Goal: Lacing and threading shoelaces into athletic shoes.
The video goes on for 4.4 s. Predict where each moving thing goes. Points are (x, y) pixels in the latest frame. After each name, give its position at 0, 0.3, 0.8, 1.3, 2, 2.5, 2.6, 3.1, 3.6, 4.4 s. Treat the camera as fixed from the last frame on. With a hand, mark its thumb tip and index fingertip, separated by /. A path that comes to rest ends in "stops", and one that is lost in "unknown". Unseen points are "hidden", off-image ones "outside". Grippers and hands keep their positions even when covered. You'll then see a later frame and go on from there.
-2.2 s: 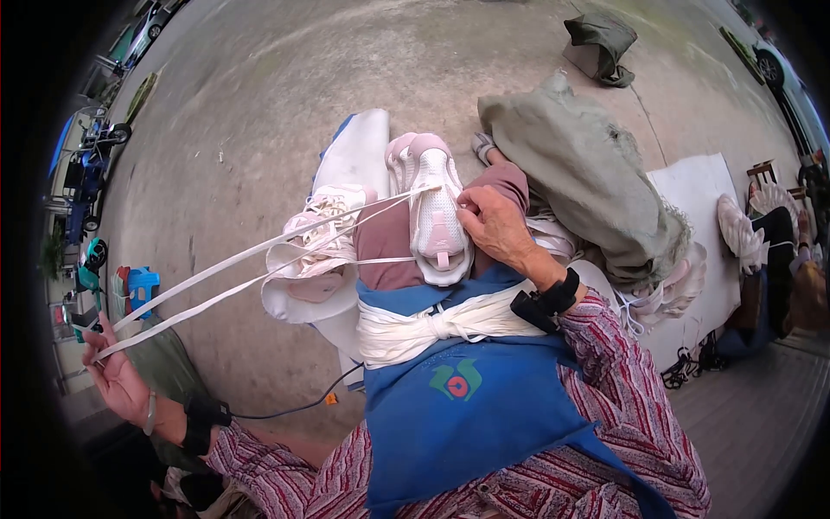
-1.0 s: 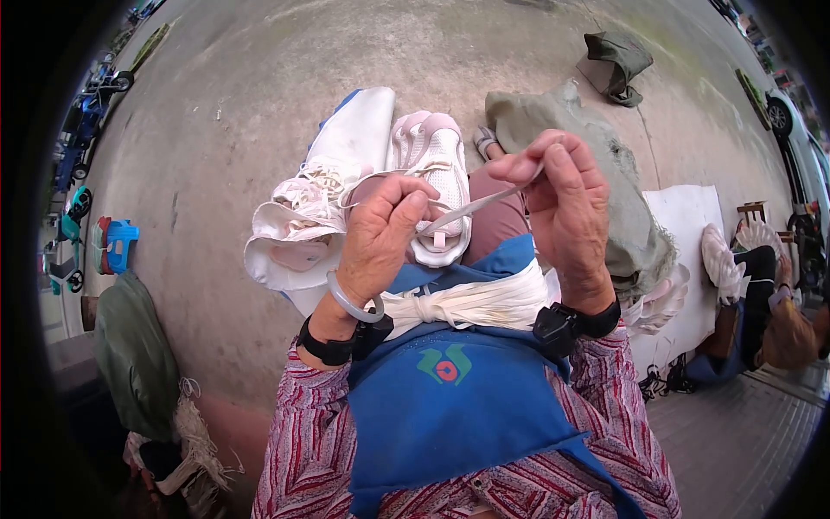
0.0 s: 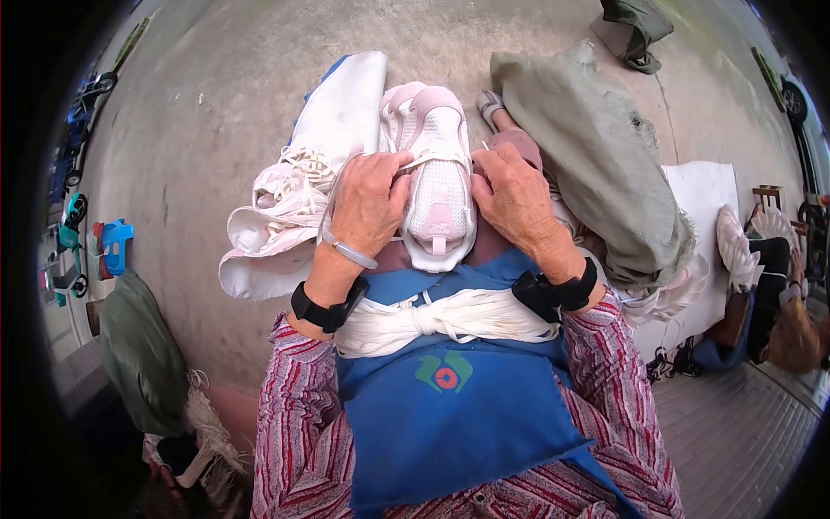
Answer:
left hand: (403, 174)/(408, 153) (396, 162)/(398, 151) (397, 151)/(406, 142) (402, 181)/(403, 180) (399, 155)/(396, 153) (406, 149)/(399, 147) (406, 144)/(398, 142) (410, 147)/(403, 152) (413, 154)/(402, 149) (408, 165)/(415, 145)
right hand: (480, 174)/(481, 163) (476, 173)/(479, 168) (485, 143)/(480, 132) (486, 165)/(487, 166) (476, 152)/(480, 152) (476, 153)/(481, 156) (475, 150)/(482, 154) (475, 154)/(476, 158) (465, 155)/(471, 159) (460, 180)/(470, 162)

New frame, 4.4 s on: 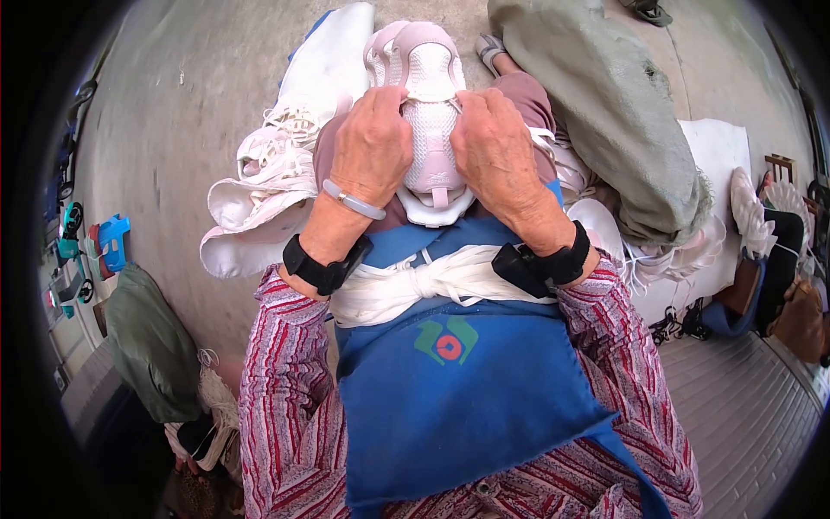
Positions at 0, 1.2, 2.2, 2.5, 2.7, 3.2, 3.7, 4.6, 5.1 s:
white shoelace: (432, 100) (447, 98) (424, 106) (417, 108) (442, 96) (434, 99) (430, 94) (438, 135) (472, 169)
left hand: (396, 114)/(402, 92) (444, 110)/(430, 100) (418, 120)/(415, 100) (409, 126)/(403, 89) (408, 118)/(400, 83) (399, 108)/(407, 89) (403, 105)/(410, 96) (493, 231)/(496, 244) (440, 232)/(450, 229)
right hand: (456, 127)/(467, 107) (470, 118)/(469, 103) (447, 121)/(441, 109) (432, 131)/(431, 120) (432, 156)/(433, 143) (422, 117)/(437, 108) (419, 112)/(433, 108) (503, 167)/(486, 201) (549, 284)/(528, 297)

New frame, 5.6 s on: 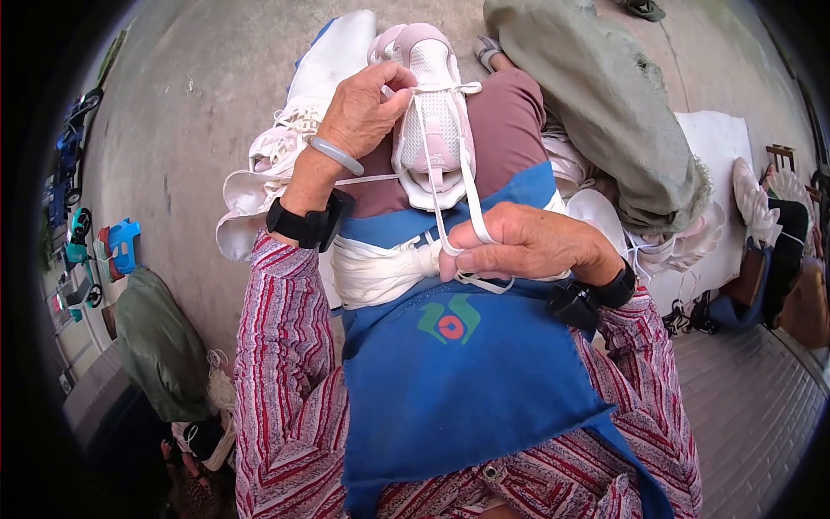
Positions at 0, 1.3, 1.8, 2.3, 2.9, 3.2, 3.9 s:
white shoelace: (447, 143) (433, 153) (427, 145) (429, 127) (440, 133) (433, 127) (422, 136)
left hand: (407, 94)/(408, 86) (446, 193)/(448, 204) (442, 194)/(441, 197) (434, 187)/(431, 196) (448, 188)/(445, 194) (443, 183)/(439, 194) (413, 199)/(406, 207)
right hand: (459, 266)/(451, 278) (477, 118)/(480, 120) (455, 91)/(463, 89) (452, 92)/(466, 91) (469, 96)/(466, 102) (473, 89)/(469, 85) (458, 97)/(449, 91)

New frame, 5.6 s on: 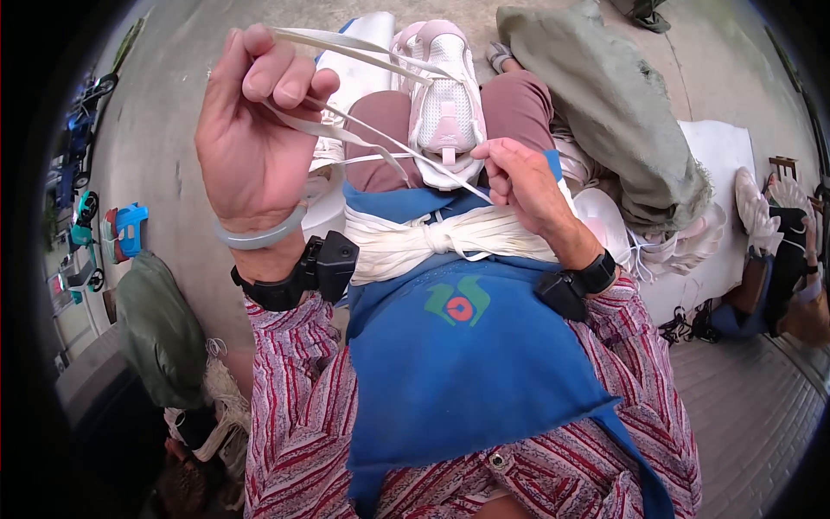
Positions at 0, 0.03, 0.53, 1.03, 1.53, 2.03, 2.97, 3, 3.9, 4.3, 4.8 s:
white shoelace: (357, 52) (357, 51) (323, 64) (305, 96) (364, 168) (465, 149) (421, 173) (423, 172) (552, 138) (582, 140) (568, 156)
left hand: (220, 46)/(255, 41) (221, 46)/(255, 43) (168, 91)/(220, 78) (166, 117)/(244, 188) (270, 281)/(332, 319) (504, 324)/(474, 338) (399, 95)/(418, 101) (401, 97)/(420, 104) (410, 100)/(422, 106) stops
right hand: (493, 151)/(473, 157) (490, 152)/(470, 157) (473, 180)/(468, 187) (474, 108)/(480, 86) (481, 117)/(488, 85) (449, 150)/(432, 159) (450, 222)/(461, 230) (458, 222)/(473, 231) (735, 147)/(715, 169) (749, 169)/(743, 183) (764, 201)/(752, 245)

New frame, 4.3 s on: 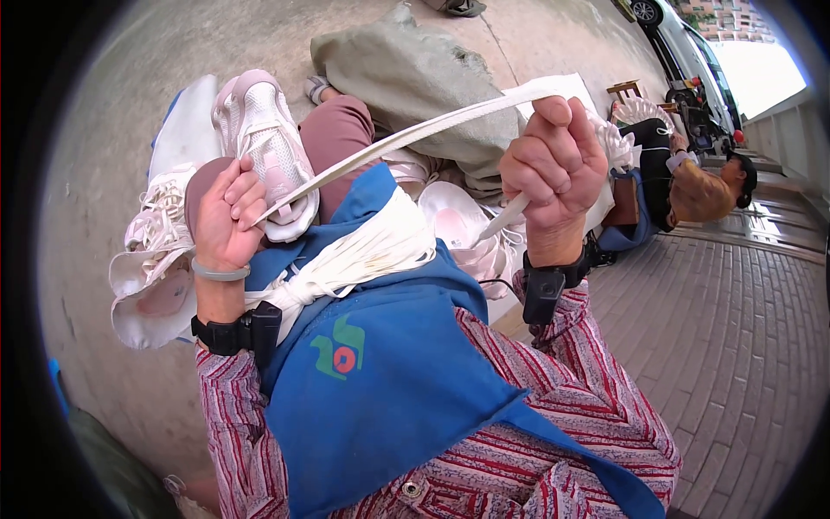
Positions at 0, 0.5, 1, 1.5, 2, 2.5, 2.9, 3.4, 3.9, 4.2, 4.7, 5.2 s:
white shoelace: (396, 140) (384, 160) (313, 281) (260, 158) (280, 187) (274, 154) (262, 136) (273, 137) (271, 140) (269, 139) (263, 138) (263, 145)
left hand: (234, 162)/(246, 162) (236, 162)/(248, 161) (246, 164)/(265, 165) (292, 193)/(305, 203) (262, 198)/(294, 191) (229, 194)/(240, 215) (82, 352)/(86, 361) unknown
right hand: (575, 96)/(568, 110) (596, 116)/(598, 160) (441, 344)/(419, 357) (267, 171)/(282, 173) (277, 204)/(290, 202) (321, 177)/(308, 161) (381, 119)/(379, 127) (411, 119)/(409, 121) (389, 222)/(370, 219) (369, 173)/(364, 167) (377, 166)/(365, 155) (366, 167)/(366, 161)

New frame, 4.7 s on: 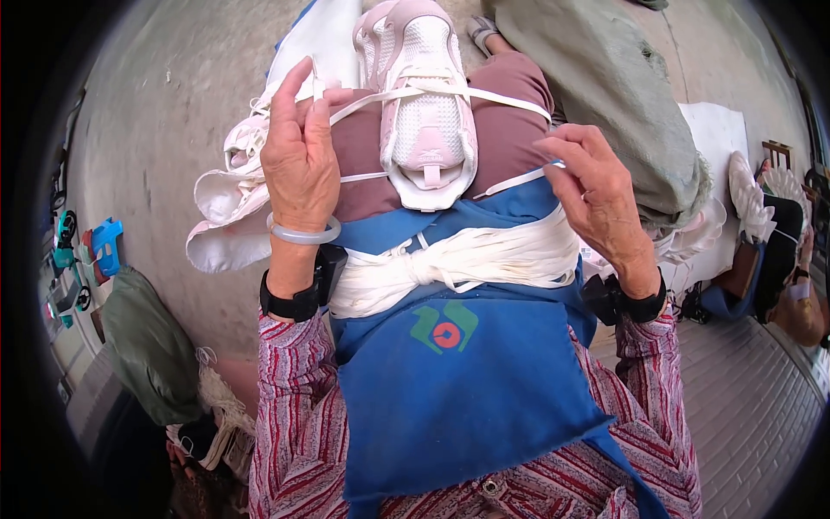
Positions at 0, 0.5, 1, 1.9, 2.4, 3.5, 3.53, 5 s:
white shoelace: (425, 88) (421, 93) (425, 88) (428, 92) (425, 89) (431, 81) (432, 81) (400, 81)
left hand: (322, 96)/(326, 74) (372, 128)/(373, 127) (381, 101)/(380, 102) (380, 91)/(384, 94) (384, 87)/(388, 91) (404, 112)/(392, 73) (404, 113)/(392, 73) (393, 104)/(391, 89)
right hand: (555, 168)/(546, 150) (541, 163)/(544, 156) (509, 148)/(512, 143) (474, 97)/(478, 93) (476, 88)/(483, 89) (473, 110)/(475, 84) (473, 112)/(472, 85) (402, 100)/(414, 92)

